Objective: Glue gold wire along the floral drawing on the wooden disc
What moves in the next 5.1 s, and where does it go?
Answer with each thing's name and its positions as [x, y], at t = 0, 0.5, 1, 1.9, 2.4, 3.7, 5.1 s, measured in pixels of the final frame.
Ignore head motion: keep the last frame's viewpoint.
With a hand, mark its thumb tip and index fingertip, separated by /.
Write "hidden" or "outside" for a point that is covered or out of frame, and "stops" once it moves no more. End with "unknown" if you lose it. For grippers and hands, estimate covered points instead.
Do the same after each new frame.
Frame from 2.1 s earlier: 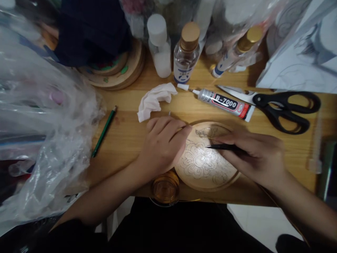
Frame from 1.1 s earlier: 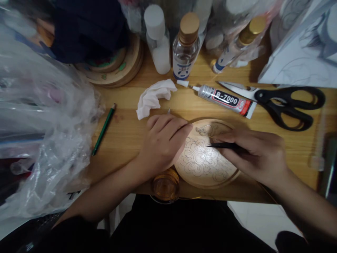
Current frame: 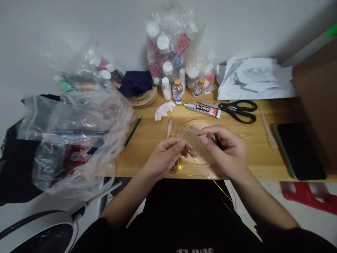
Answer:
black tweezers: [218, 141] [222, 150] [218, 148] [219, 141] [228, 135] [215, 116] [224, 112]
thin gold wire: [212, 176] [207, 187] [204, 181] [208, 177] [205, 168] [206, 155] [205, 154]
wooden disc with floral drawing: [196, 142] [196, 142] [196, 142] [198, 142] [203, 145] [202, 142] [202, 142]
left hand: [190, 143]/[190, 151] [204, 151]/[199, 163] [199, 147]/[201, 149] [180, 128]/[180, 132] [181, 130]/[184, 125] [185, 125]/[189, 120] [184, 125]/[189, 120]
right hand: [200, 138]/[198, 139] [204, 146]/[196, 145] [206, 144]/[201, 141] [209, 139]/[219, 133] [220, 134]/[218, 129] [213, 113]/[210, 113] [212, 119]/[210, 110]

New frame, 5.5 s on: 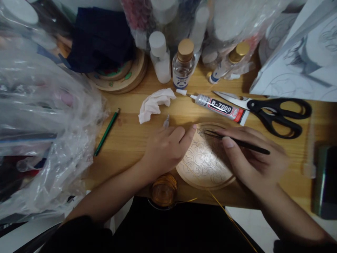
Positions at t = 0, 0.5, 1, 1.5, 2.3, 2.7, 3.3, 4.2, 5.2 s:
black tweezers: [238, 142] [232, 143] [230, 144] [226, 143] [226, 144] [225, 145] [224, 143] [222, 144] [221, 144]
thin gold wire: [215, 197] [214, 197] [214, 197] [213, 196] [206, 193] [205, 192] [209, 194] [212, 192] [216, 191]
left hand: [186, 135]/[194, 126] [188, 134]/[194, 125] [186, 135]/[194, 126] [188, 135]/[194, 126] [189, 139]/[193, 129] [188, 138]/[193, 130] [189, 140]/[193, 130] [190, 142]/[193, 133] [188, 145]/[194, 139]
right hand: [222, 141]/[217, 132] [218, 143]/[210, 132] [216, 142]/[208, 134] [214, 141]/[205, 134] [212, 140]/[206, 135] [213, 140]/[204, 133] [212, 139]/[204, 133] stops

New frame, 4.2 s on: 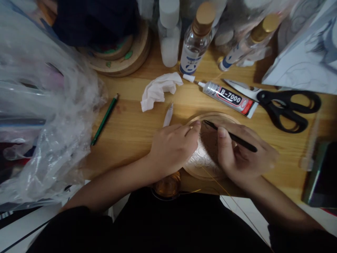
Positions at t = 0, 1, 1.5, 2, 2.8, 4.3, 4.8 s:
thin gold wire: [217, 183] [221, 182] [219, 184] [223, 184] [224, 182] [229, 186] [230, 187]
left hand: [195, 133]/[198, 124] [193, 136]/[198, 130] [195, 140]/[199, 140] [196, 139]/[202, 132] [199, 143]/[203, 134] [203, 144]/[204, 123] [201, 143]/[201, 121]

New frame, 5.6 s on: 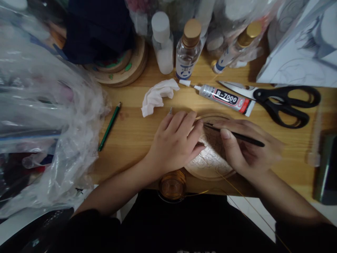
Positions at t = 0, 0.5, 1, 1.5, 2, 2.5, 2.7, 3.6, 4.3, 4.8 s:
black tweezers: [234, 135] [236, 134] [249, 136] [252, 136] [253, 136] [251, 136] [247, 137] [229, 135] [226, 137] [227, 130]
thin gold wire: [233, 186] [234, 185] [237, 192] [239, 192] [238, 191] [238, 192] [239, 191] [243, 199] [256, 209] [254, 208]
left hand: [202, 143]/[200, 122] [203, 143]/[200, 122] [202, 142]/[201, 122] [201, 141]/[201, 122] [201, 141]/[202, 123] [201, 142]/[201, 123] [201, 142]/[201, 123] [201, 142]/[200, 124] [199, 137]/[198, 127] [194, 130]/[200, 125]
right hand: [220, 133]/[210, 126] [220, 133]/[214, 125] [233, 131]/[226, 128] [236, 131]/[229, 129] [236, 131]/[230, 128] [234, 132]/[227, 129] [229, 133]/[222, 130] [216, 133]/[207, 131] [213, 136]/[204, 134] [215, 131]/[206, 130]

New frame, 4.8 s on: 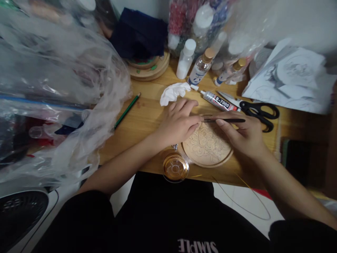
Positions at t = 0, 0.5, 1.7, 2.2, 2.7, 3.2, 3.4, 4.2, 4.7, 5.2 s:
black tweezers: [224, 120] [224, 118] [248, 105] outside [225, 174] [234, 167] [235, 166] [221, 145] [215, 136] [215, 137]
thin gold wire: [240, 177] [236, 171] [240, 162] [259, 188] [260, 193] [274, 177] [278, 173] [282, 175] [270, 186] [260, 181]
left hand: [197, 123]/[202, 121] [197, 122]/[202, 120] [195, 122]/[202, 120] [196, 123]/[201, 120] [193, 121]/[202, 120] [188, 123]/[198, 120] [189, 127]/[196, 122] [197, 128]/[198, 122] [196, 122]/[201, 120] [192, 120]/[197, 122]
right hand: [215, 122]/[209, 119] [215, 122]/[210, 118] [231, 109]/[228, 108] [294, 181]/[279, 167] [221, 177]/[215, 166] [226, 171]/[223, 162] [228, 170]/[223, 161] [219, 148]/[212, 143] [210, 142]/[209, 140] [209, 145]/[208, 142]

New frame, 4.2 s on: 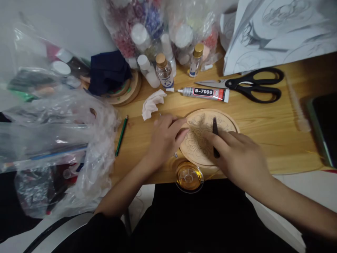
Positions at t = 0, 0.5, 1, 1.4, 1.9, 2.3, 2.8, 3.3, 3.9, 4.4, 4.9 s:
black tweezers: [216, 137] [207, 130] [208, 130] [205, 130] [205, 131] [204, 132] [206, 130] [203, 129] [203, 129] [224, 134] [222, 115]
thin gold wire: [300, 153] [282, 172] [267, 169] [262, 167] [263, 168] [263, 168] [262, 166] [261, 164] [262, 165] [207, 175] [290, 175]
left hand: [186, 128]/[186, 121] [183, 122]/[187, 119] [179, 122]/[184, 121] [178, 124]/[186, 121] [182, 123]/[189, 122] [183, 123]/[187, 123] [184, 124]/[187, 123] [182, 123]/[187, 122] [185, 124]/[190, 122] stops
right hand: [214, 142]/[206, 138] [203, 138]/[204, 135] [205, 140]/[202, 138] [203, 138]/[204, 137] [202, 139]/[203, 136] [202, 140]/[202, 136] [202, 139]/[204, 136] [201, 139]/[201, 135] [201, 138]/[200, 135] [212, 140]/[212, 133] [214, 115]/[213, 115]

